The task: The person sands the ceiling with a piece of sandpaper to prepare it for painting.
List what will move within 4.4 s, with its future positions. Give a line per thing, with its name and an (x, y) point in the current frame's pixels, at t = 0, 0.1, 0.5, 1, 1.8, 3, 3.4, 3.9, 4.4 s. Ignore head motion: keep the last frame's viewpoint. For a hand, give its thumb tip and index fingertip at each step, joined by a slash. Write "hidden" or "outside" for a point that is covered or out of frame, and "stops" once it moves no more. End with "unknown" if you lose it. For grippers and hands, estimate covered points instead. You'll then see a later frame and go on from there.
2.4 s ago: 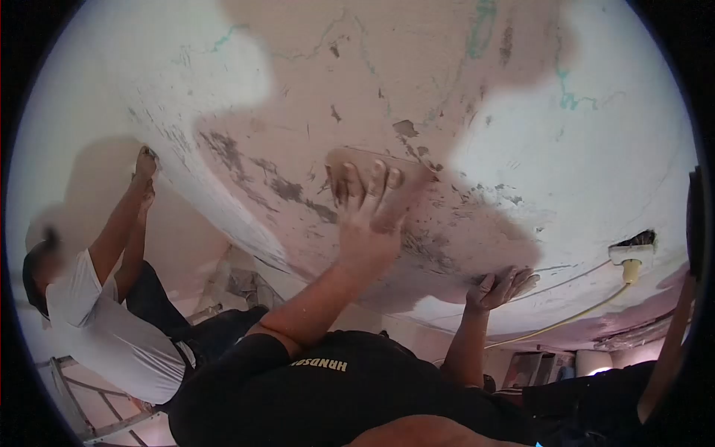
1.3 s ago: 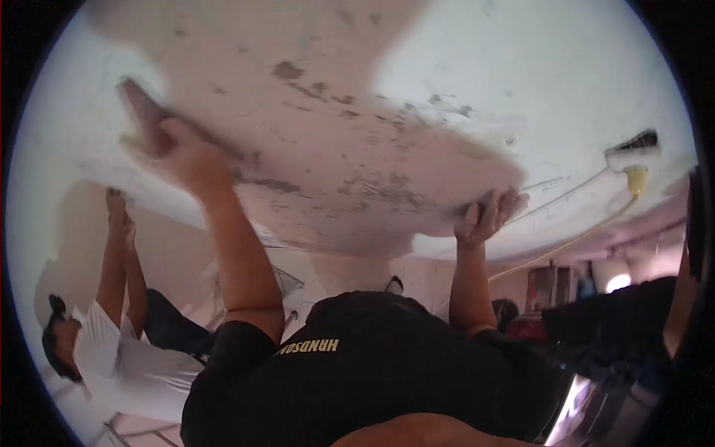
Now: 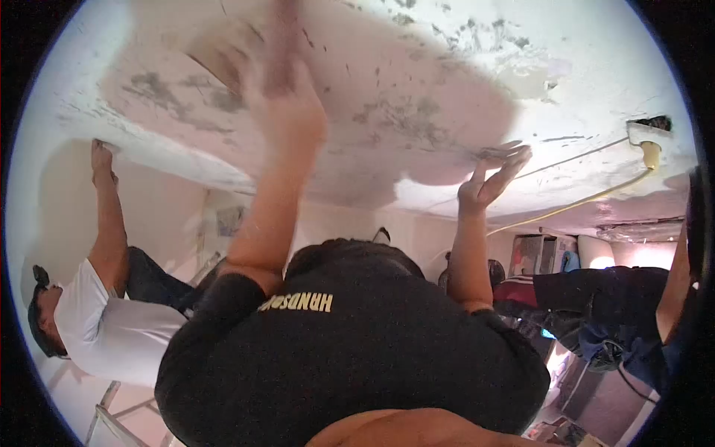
reddish-brown sandpaper: (257, 54) (298, 78) (341, 75) (448, 133) (521, 122) hidden (502, 112) (517, 128) (524, 112)
left hand: (296, 60)/(274, 21) (327, 89)/(312, 46) (372, 87)/(369, 42) (446, 143)/(480, 125) (514, 135)/(550, 105) (497, 109)/(533, 82) (495, 127)/(528, 100) (510, 144)/(543, 125) (531, 127)/(560, 105)
right hand: (483, 162)/(522, 156) (462, 175)/(502, 168) (408, 232)/(434, 224) (408, 242)/(430, 224) (428, 245)/(434, 237) (417, 238)/(428, 226) (423, 237)/(431, 224) (431, 231)/(437, 220) (429, 229)/(441, 219)

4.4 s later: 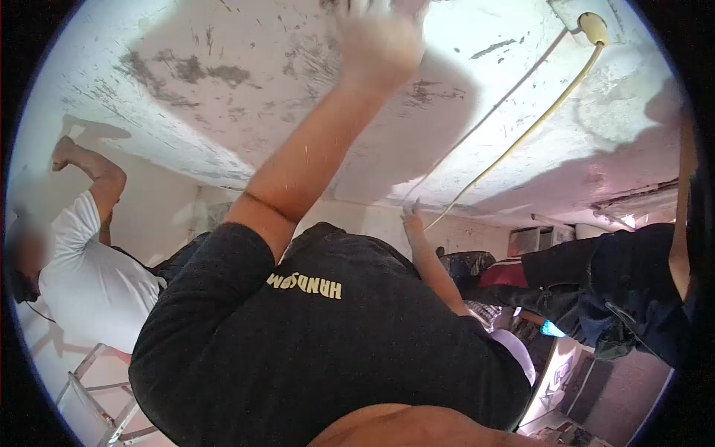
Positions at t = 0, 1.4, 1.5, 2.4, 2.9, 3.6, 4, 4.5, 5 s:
reddish-brown sandpaper: (402, 7) (272, 9) (272, 10) (276, 24) (250, 24) (208, 24) hidden hidden hidden
left hand: (420, 21)/outside (311, 17)/outside outside (304, 38)/(299, 12) (271, 32)/(259, 8) (232, 26)/(223, 9) (182, 18)/(174, 7) (154, 24)/(146, 16) (190, 18)/(182, 3)
right hand: (402, 207)/(416, 199) (393, 209)/(408, 200) (394, 206)/(409, 196) (386, 220)/(399, 202) (389, 222)/(398, 204) (380, 213)/(387, 197) (376, 209)/(379, 195) (363, 195)/(375, 178) (349, 187)/(365, 173)

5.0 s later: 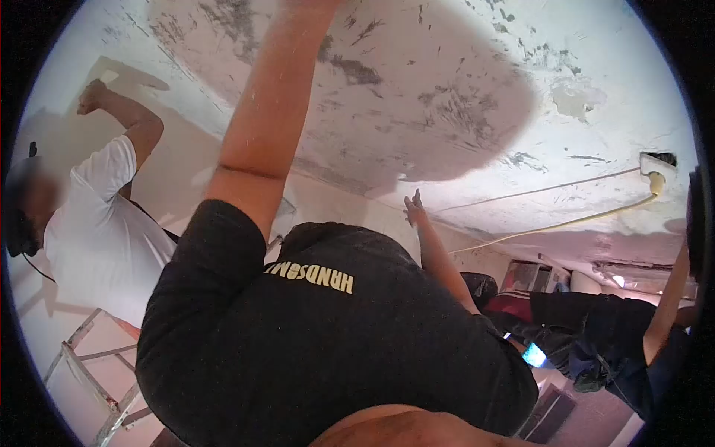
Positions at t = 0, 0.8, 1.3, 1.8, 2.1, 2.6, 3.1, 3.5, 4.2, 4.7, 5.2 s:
reddish-brown sandpaper: hidden (420, 123) (405, 163) (397, 210) (410, 201) (480, 192) (672, 167) (615, 113) (562, 146) (582, 157) (567, 177)
left hand: outside (420, 148)/(434, 122) (391, 148)/(406, 148) (389, 198)/(395, 195) (396, 191)/(391, 183) (326, 164)/(328, 170) (324, 113)/(327, 104) (361, 96)/(333, 40) (358, 100)/(334, 71) (366, 92)/(335, 48) (374, 90)/(328, 44)
right hand: (402, 199)/(417, 189) (406, 194)/(419, 184) (433, 172)/(416, 158) (425, 215)/(398, 198) (403, 208)/(407, 184) (481, 195)/(488, 180) unknown

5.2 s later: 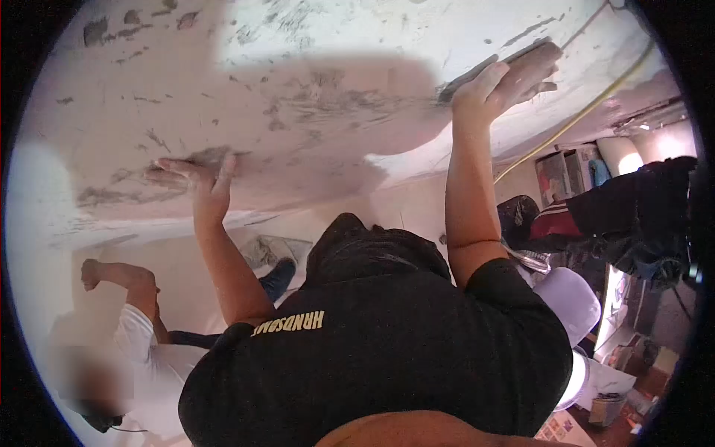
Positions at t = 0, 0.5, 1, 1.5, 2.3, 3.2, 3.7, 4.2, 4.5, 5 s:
reddish-brown sandpaper: (521, 74) (507, 85) (458, 109) (484, 94) (576, 79) (630, 67) hidden (611, 48) (521, 67) (488, 83)
left hand: (235, 156)/(169, 153) (236, 155)/(202, 157) (231, 151)/(213, 153) (230, 154)/(219, 154) (233, 152)/(217, 155) (233, 157)/(228, 163) (235, 156)/(223, 159) (236, 154)/(220, 160) (236, 155)/(220, 161) (233, 153)/(213, 156)
right hand: (483, 61)/(540, 57) (476, 75)/(523, 64) (428, 112)/(459, 86) (462, 84)/(498, 82) (539, 68)/(550, 74) (614, 55)/(617, 57) (626, 30)/(623, 30) (575, 24)/(611, 26) (468, 51)/(531, 32) (427, 78)/(480, 51)

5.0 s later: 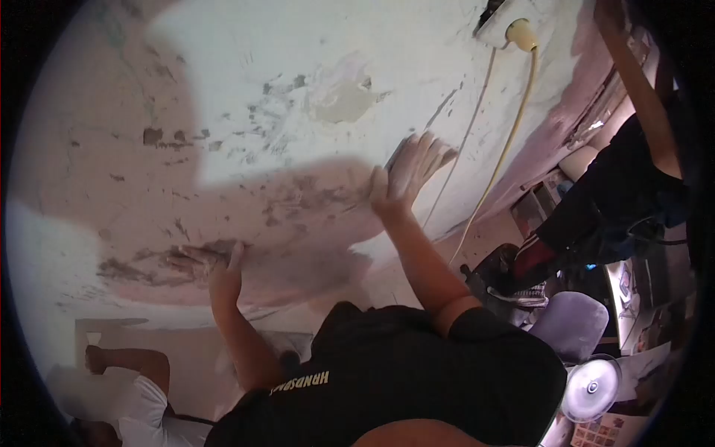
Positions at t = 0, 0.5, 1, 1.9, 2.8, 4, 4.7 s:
reddish-brown sandpaper: (420, 160) (403, 192) (427, 176) (422, 171) (478, 160) (453, 183) (442, 193)
right hand: (376, 168)/(409, 137) (375, 195)/(394, 167) (396, 172)/(429, 147) (401, 163)/(440, 157) (463, 157)/(478, 155) (458, 178)/(459, 176) (451, 186)/(450, 183)

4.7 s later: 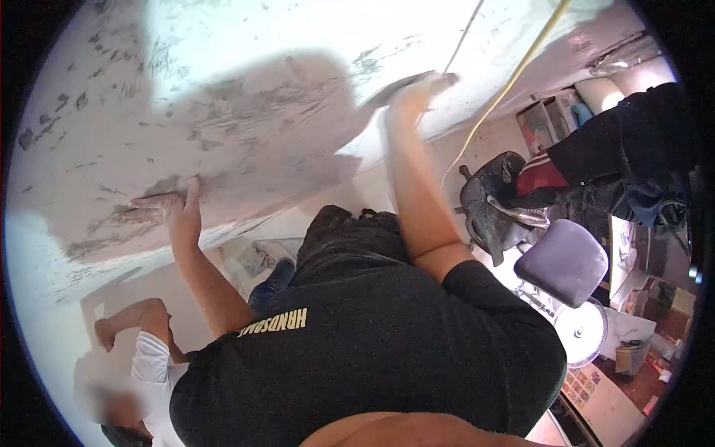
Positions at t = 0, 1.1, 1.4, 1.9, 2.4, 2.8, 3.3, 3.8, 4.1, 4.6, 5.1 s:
reddish-brown sandpaper: (438, 85) (411, 74) (411, 76) (407, 70) (365, 86) (437, 40) (406, 67) (406, 67) (467, 23) (466, 26) (417, 31)
left hand: (197, 182)/(179, 188) (198, 179)/(181, 183) (198, 179)/(182, 178) (202, 178)/(181, 181) (197, 176)/(184, 182) (200, 183)/(184, 181) (200, 180)/(181, 185) (196, 180)/(178, 183) (197, 180)/(183, 180) (207, 194)/(181, 186) (198, 188)/(179, 187)
right hand: (450, 77)/(449, 75) (404, 62)/(437, 63) (399, 67)/(435, 63) (391, 58)/(428, 49) (340, 81)/(377, 61) (398, 38)/(431, 31) (372, 68)/(405, 53) (372, 71)/(397, 57) (416, 26)/(454, 16) (401, 44)/(425, 7) (371, 59)/(374, 22)

